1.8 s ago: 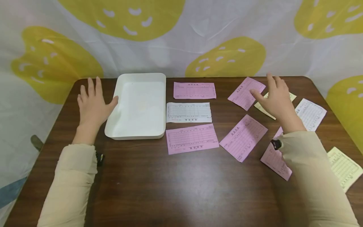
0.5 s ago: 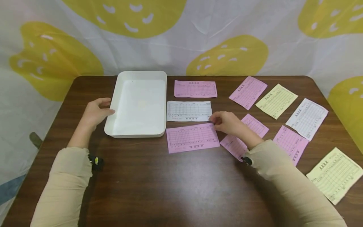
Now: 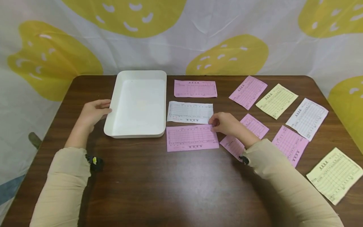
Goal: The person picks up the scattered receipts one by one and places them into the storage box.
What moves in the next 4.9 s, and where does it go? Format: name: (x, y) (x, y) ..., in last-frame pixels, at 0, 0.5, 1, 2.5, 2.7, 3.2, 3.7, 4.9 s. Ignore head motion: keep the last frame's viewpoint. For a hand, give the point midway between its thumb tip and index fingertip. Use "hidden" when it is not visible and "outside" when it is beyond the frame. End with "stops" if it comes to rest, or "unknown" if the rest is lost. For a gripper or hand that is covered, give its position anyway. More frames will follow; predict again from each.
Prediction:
pink receipt: (192, 138) (191, 136) (193, 137) (156, 103) (148, 109) (138, 116) (134, 118) (139, 120)
right hand: (211, 126) (212, 127) (212, 122) (180, 97) (172, 101) (160, 107) (156, 109) (180, 102)

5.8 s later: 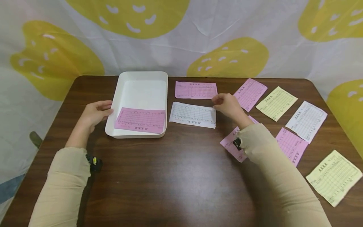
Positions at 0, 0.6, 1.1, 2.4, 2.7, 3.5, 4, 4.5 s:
white receipt: (193, 115) (193, 115) (192, 114) (193, 91) (187, 88) (150, 104) (144, 109) (140, 114)
right hand: (214, 104) (214, 109) (213, 112) (215, 98) (209, 94) (174, 105) (165, 108) (162, 112)

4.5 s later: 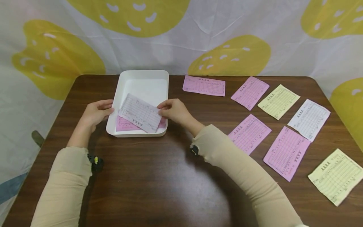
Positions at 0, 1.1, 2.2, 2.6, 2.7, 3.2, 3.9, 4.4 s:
right hand: (162, 112) (189, 95) (224, 90) (225, 92) (224, 92) (222, 93) (222, 95) (221, 90)

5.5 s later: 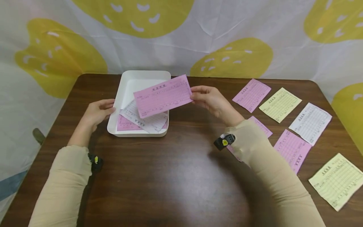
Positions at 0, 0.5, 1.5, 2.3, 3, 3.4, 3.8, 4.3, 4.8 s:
pink receipt: (163, 96) (147, 111) (140, 116) stops
right hand: (192, 95) (175, 106) (163, 106) (183, 100) (232, 97) (246, 103) (255, 111) (260, 119) (259, 123)

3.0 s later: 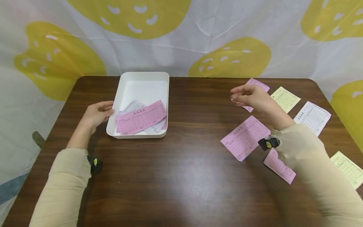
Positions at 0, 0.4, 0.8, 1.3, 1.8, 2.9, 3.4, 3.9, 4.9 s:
pink receipt: (246, 137) (246, 137) (246, 137) (246, 137) (246, 137) (244, 138) (238, 135) (233, 132) (210, 104)
right hand: (231, 96) (245, 103) (255, 110) (259, 119) (258, 123) (256, 123) (251, 124) (249, 121) (231, 99)

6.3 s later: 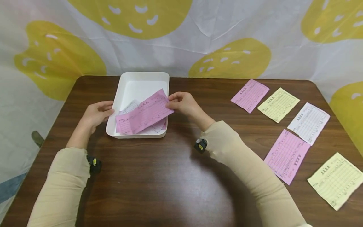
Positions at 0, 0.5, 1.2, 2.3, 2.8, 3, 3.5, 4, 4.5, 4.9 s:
pink receipt: (151, 112) (142, 114) (141, 117) stops
pink receipt: (250, 96) (250, 96) (250, 96) (250, 96) (250, 96) (250, 96) (250, 96) (251, 95) (240, 95) (229, 102)
right hand: (170, 104) (162, 106) (161, 106) (182, 99) (212, 92) (226, 90) (247, 94) (249, 100) (238, 104) (235, 107)

